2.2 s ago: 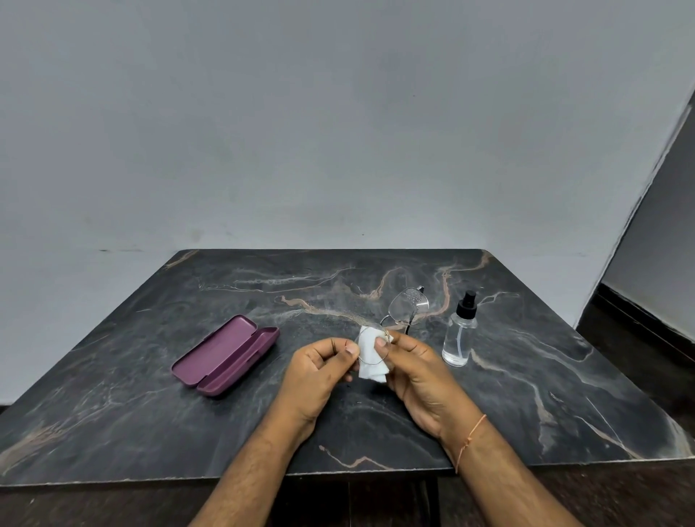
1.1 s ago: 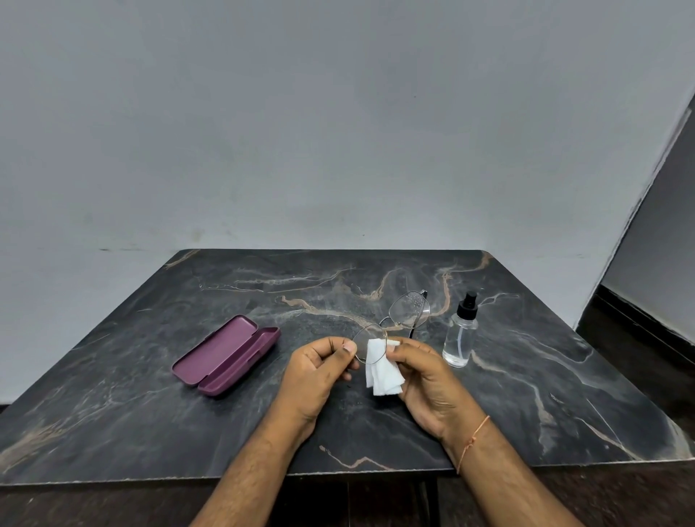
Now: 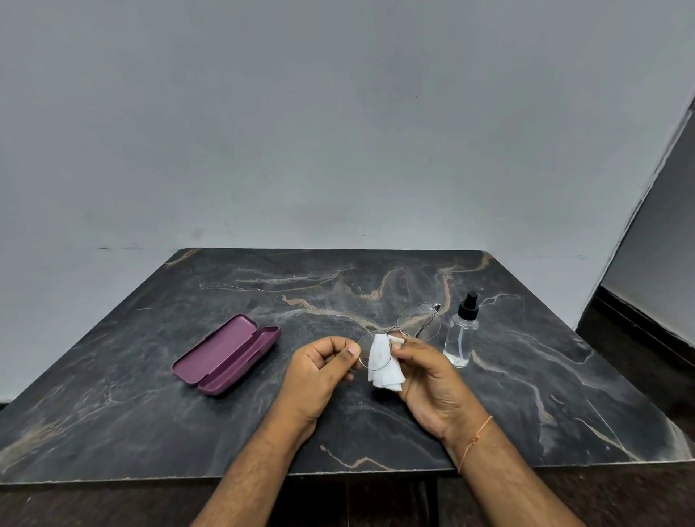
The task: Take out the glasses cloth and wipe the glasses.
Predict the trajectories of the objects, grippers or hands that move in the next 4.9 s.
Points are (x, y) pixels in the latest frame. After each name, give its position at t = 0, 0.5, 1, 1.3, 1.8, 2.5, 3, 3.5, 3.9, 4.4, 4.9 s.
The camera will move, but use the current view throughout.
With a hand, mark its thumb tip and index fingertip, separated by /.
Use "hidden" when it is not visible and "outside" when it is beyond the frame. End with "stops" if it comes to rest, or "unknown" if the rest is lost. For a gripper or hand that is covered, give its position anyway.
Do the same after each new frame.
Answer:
wire-rimmed glasses: (400, 335) (381, 324) (382, 333) (381, 334) (366, 347) (362, 353) stops
white glasses cloth: (384, 363) (363, 373) (406, 335) (402, 337) (383, 349) (381, 347) (379, 348) (384, 352) (378, 359) (384, 364) (385, 353)
left hand: (357, 348)/(361, 353) (352, 338)/(353, 345) (341, 342)/(348, 348) (344, 344)/(348, 349) (353, 342)/(357, 343) (353, 344)/(356, 351) (356, 346)/(358, 360) (352, 343)/(356, 360) (352, 344)/(355, 358) (351, 344)/(354, 360) (355, 347)/(358, 356)
right hand: (385, 351)/(377, 341) (362, 360)/(355, 354) (416, 330)/(406, 322) (419, 323)/(402, 321) (396, 334)/(379, 336) (390, 338)/(374, 330) (390, 335)/(371, 333) (388, 338)/(372, 337) (386, 336)/(366, 340) (385, 334)/(367, 345) (387, 335)/(375, 334)

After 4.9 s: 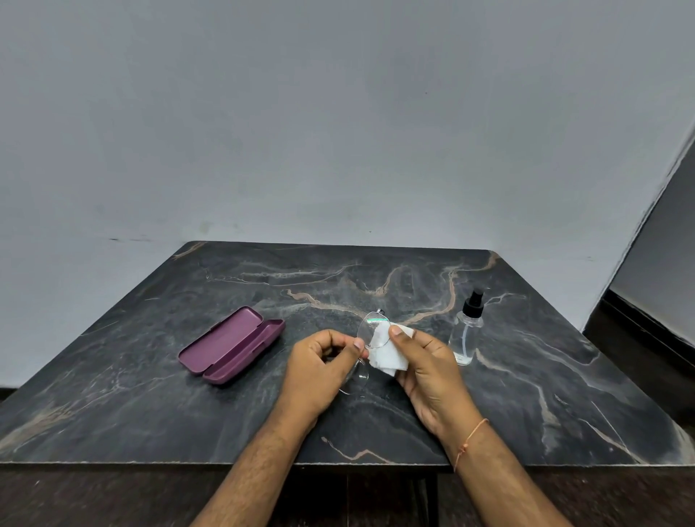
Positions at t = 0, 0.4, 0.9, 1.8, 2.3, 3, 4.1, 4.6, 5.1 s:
white glasses cloth: (389, 348) (398, 320) (374, 328) (376, 332) (376, 330) (381, 326) (382, 325) (388, 321) (383, 330)
right hand: (391, 330)/(379, 329) (402, 325)/(403, 305) (371, 349)/(366, 337) (373, 348)/(367, 336) (375, 349)/(369, 338) (376, 348)/(370, 332) (379, 344)/(375, 325) (385, 341)/(383, 322) (385, 342)/(379, 330)

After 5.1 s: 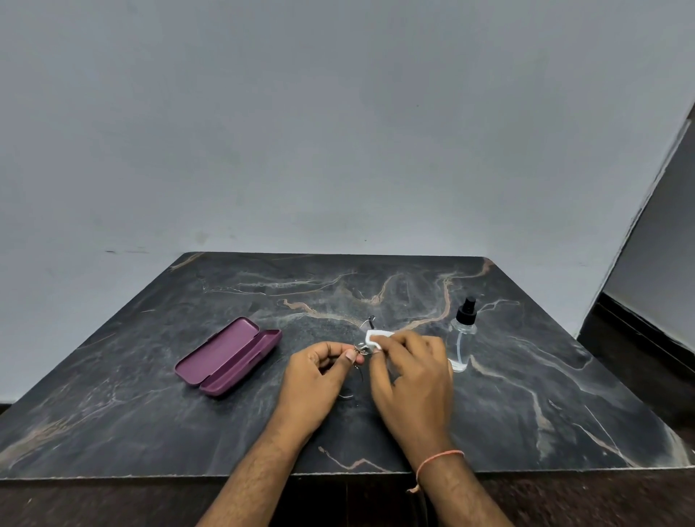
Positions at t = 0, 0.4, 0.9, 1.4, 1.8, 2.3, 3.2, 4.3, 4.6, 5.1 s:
white glasses cloth: (378, 338) (389, 327) (387, 351) (383, 355) (382, 349) (378, 354) (389, 356) (386, 354) (381, 355) (392, 352)
left hand: (352, 354)/(358, 354) (352, 354)/(360, 356) (354, 352)/(362, 355) (358, 358)/(365, 357) (358, 358)/(365, 357) (355, 355)/(363, 360) (356, 355)/(363, 359) (359, 359)/(368, 364) (364, 364)/(370, 365) (350, 349)/(356, 352)
right hand: (380, 350)/(374, 339) (390, 344)/(387, 320) (398, 340)/(390, 331) (392, 339)/(375, 342) (394, 343)/(378, 337) (390, 339)/(370, 341) (394, 344)/(380, 339) (394, 342)/(378, 337) (393, 341)/(373, 341) (394, 339)/(387, 333)

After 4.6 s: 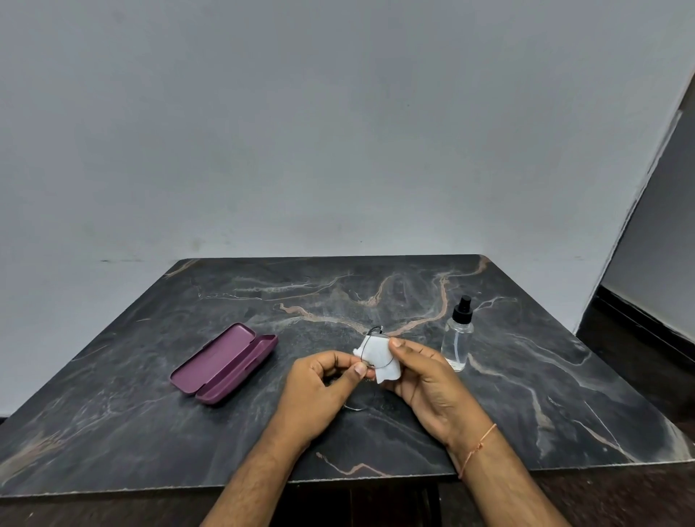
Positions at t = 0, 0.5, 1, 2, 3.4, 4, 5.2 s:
wire-rimmed glasses: (364, 364) (360, 355) (344, 341) (350, 345) (337, 339) (332, 340) (328, 339)
white glasses cloth: (378, 358) (389, 355) (354, 364) (343, 381) (349, 380) (364, 344) (350, 354)
left hand: (361, 367)/(367, 368) (346, 353)/(353, 355) (333, 345)/(341, 342) (337, 345)/(347, 348) (326, 342)/(336, 344) (324, 341)/(329, 340) (320, 342)/(328, 345)
right hand: (389, 343)/(369, 344) (390, 341)/(383, 335) (360, 356)/(349, 356) (342, 381)/(336, 372) (339, 371)/(345, 378) (367, 357)/(365, 338) (349, 377)/(344, 369)

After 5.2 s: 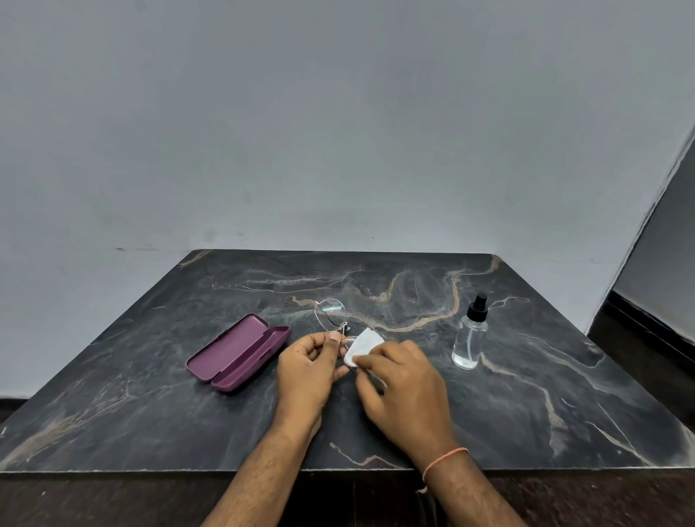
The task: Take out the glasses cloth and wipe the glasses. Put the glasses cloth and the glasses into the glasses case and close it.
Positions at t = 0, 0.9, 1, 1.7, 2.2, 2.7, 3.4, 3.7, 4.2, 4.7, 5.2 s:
wire-rimmed glasses: (342, 332) (349, 335) (349, 334) (346, 333) (347, 332) (347, 335) (374, 329) (388, 346) (380, 361) (368, 365) (368, 365)
white glasses cloth: (364, 348) (372, 337) (377, 337) (377, 345) (417, 382) (445, 387) (449, 388) (448, 389) (447, 388) (448, 387) (416, 369)
left hand: (334, 335)/(342, 338) (342, 339)/(347, 340) (341, 338)/(347, 338) (338, 338)/(344, 338) (344, 336)/(348, 338) (340, 326)/(340, 337) (364, 320)/(361, 327) (387, 327)/(381, 331) (379, 345)/(375, 347) (381, 335)/(357, 349) (357, 356)/(365, 337)
right hand: (363, 370)/(358, 362) (367, 360)/(363, 350) (372, 358)/(368, 349) (374, 364)/(371, 360) (411, 376)/(411, 371) (446, 377)/(440, 375) (449, 375)/(444, 373) (447, 376)/(443, 372) (445, 373)/(441, 370) (444, 372)/(440, 368) (426, 361)/(422, 355)

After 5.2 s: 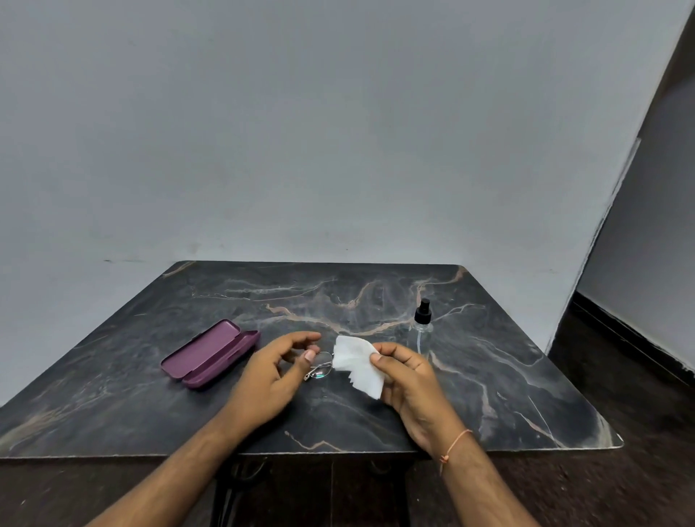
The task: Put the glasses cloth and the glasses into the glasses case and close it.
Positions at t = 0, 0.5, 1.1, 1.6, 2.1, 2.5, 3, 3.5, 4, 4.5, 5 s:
white glasses cloth: (359, 364) (334, 370) (313, 364) (313, 374) (303, 383) (268, 357) (217, 344) (219, 347) (224, 355) (218, 365) (221, 365)
left hand: (311, 354)/(318, 337) (315, 370)/(311, 359) (307, 371)/(312, 354) (292, 379)/(312, 367) (318, 401)/(306, 344) (263, 364)/(267, 381) (167, 337)/(192, 379) (190, 352)/(188, 360) (195, 369)/(188, 368) (187, 384)/(186, 368) (196, 375)/(188, 361)
right hand: (368, 357)/(365, 352) (344, 358)/(338, 355) (337, 390)/(345, 341) (343, 363)/(341, 356) (318, 363)/(305, 343) (293, 339)/(287, 320) (248, 328)/(249, 316) (242, 328)/(240, 324) (248, 337)/(245, 330) (250, 355)/(244, 334) (259, 352)/(256, 333)

